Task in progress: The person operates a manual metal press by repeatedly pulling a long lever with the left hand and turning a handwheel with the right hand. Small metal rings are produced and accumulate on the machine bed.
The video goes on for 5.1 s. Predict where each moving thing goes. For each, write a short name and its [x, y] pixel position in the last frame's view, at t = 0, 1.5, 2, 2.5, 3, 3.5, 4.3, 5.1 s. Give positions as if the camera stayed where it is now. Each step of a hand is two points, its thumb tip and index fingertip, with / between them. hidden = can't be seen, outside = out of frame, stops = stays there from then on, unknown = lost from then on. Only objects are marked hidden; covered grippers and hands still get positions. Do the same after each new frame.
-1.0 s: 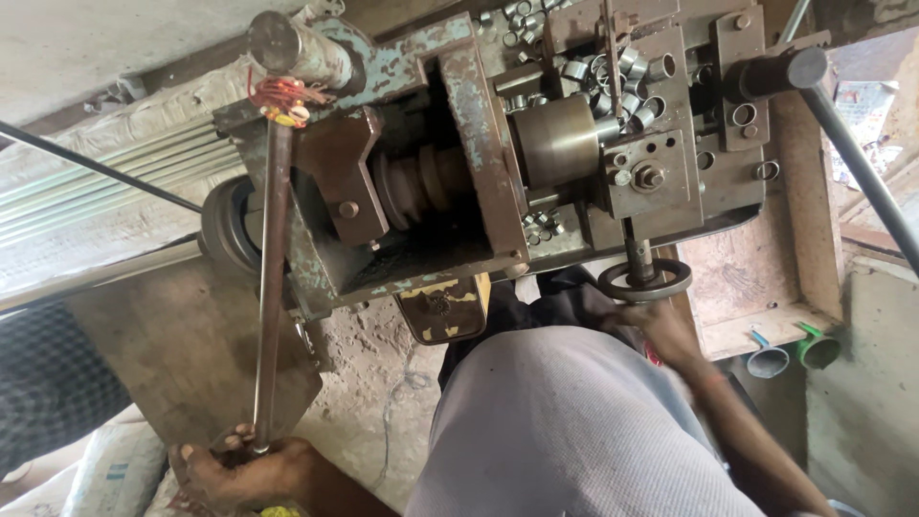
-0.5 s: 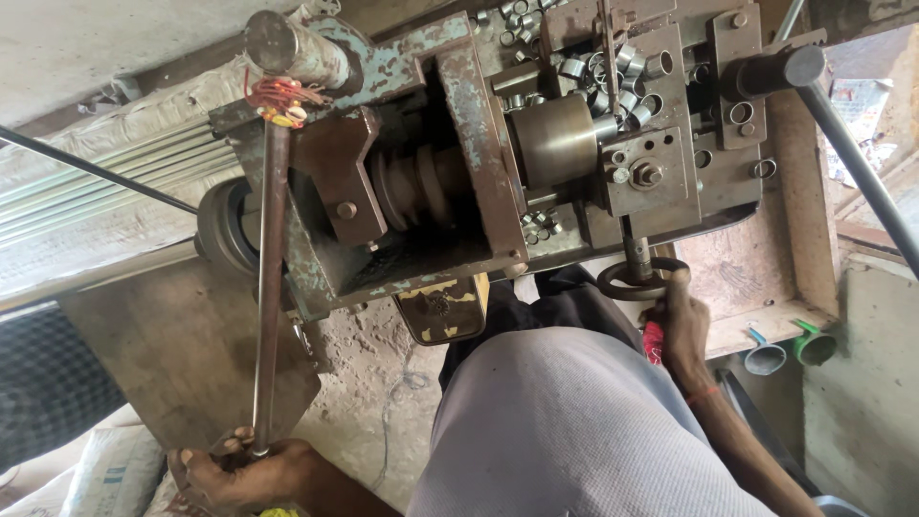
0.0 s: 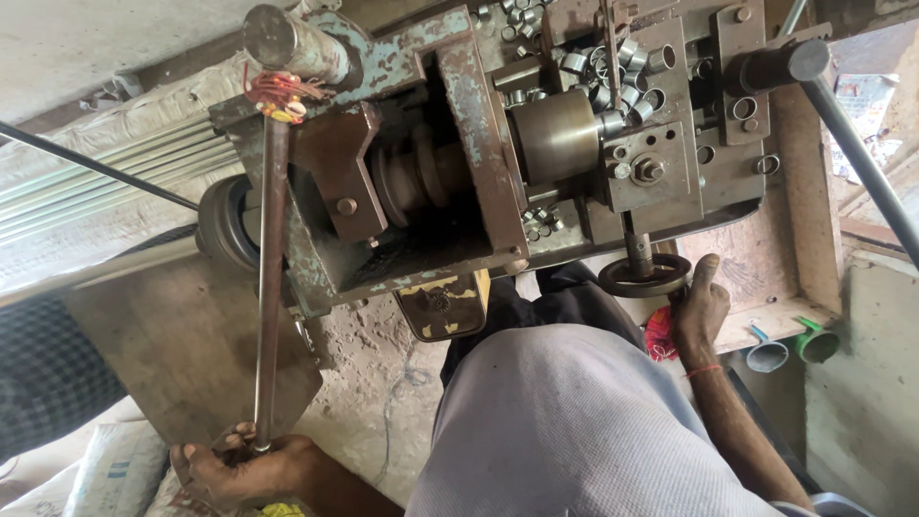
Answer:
right hand: [715, 255]/[679, 299] [648, 285]/[645, 274] [704, 259]/[665, 270] [713, 255]/[676, 294] [664, 280]/[656, 283] [622, 279]/[611, 264] [697, 267]/[661, 273] [606, 288]/[601, 282]

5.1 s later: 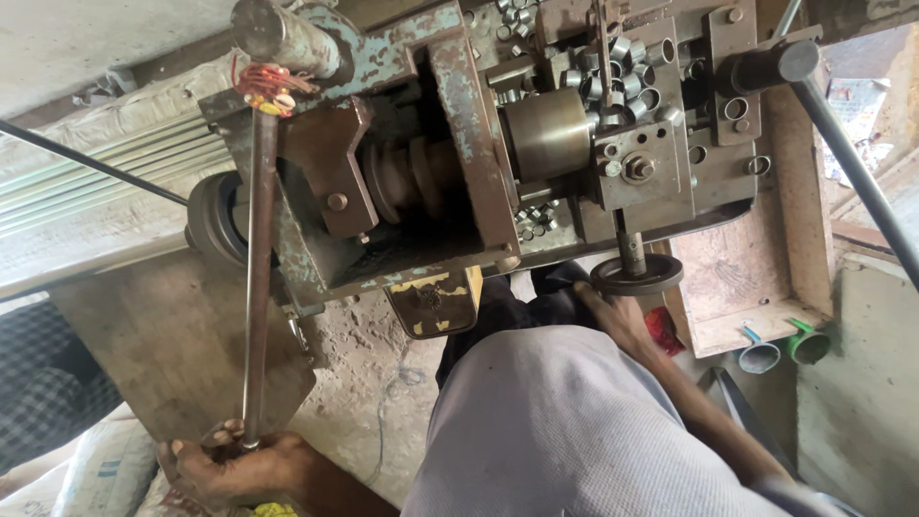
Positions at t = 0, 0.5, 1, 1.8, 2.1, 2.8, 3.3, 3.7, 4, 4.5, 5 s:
left hand: [181, 449]/[163, 439] [190, 448]/[186, 437] [192, 451]/[177, 440] [188, 447]/[167, 439] [181, 453]/[163, 444] [181, 447]/[162, 445] [186, 454]/[169, 446] [184, 453]/[169, 450] [217, 434]/[191, 446] [209, 445]/[187, 447] [190, 452]/[171, 451]
right hand: [603, 288]/[598, 282] [611, 289]/[604, 279] [644, 286]/[635, 279] [713, 256]/[675, 298] [709, 258]/[668, 299] [641, 299]/[642, 295] [613, 288]/[605, 278] [648, 296]/[635, 296] [616, 293]/[618, 295] [695, 263]/[659, 268] [708, 259]/[668, 298]

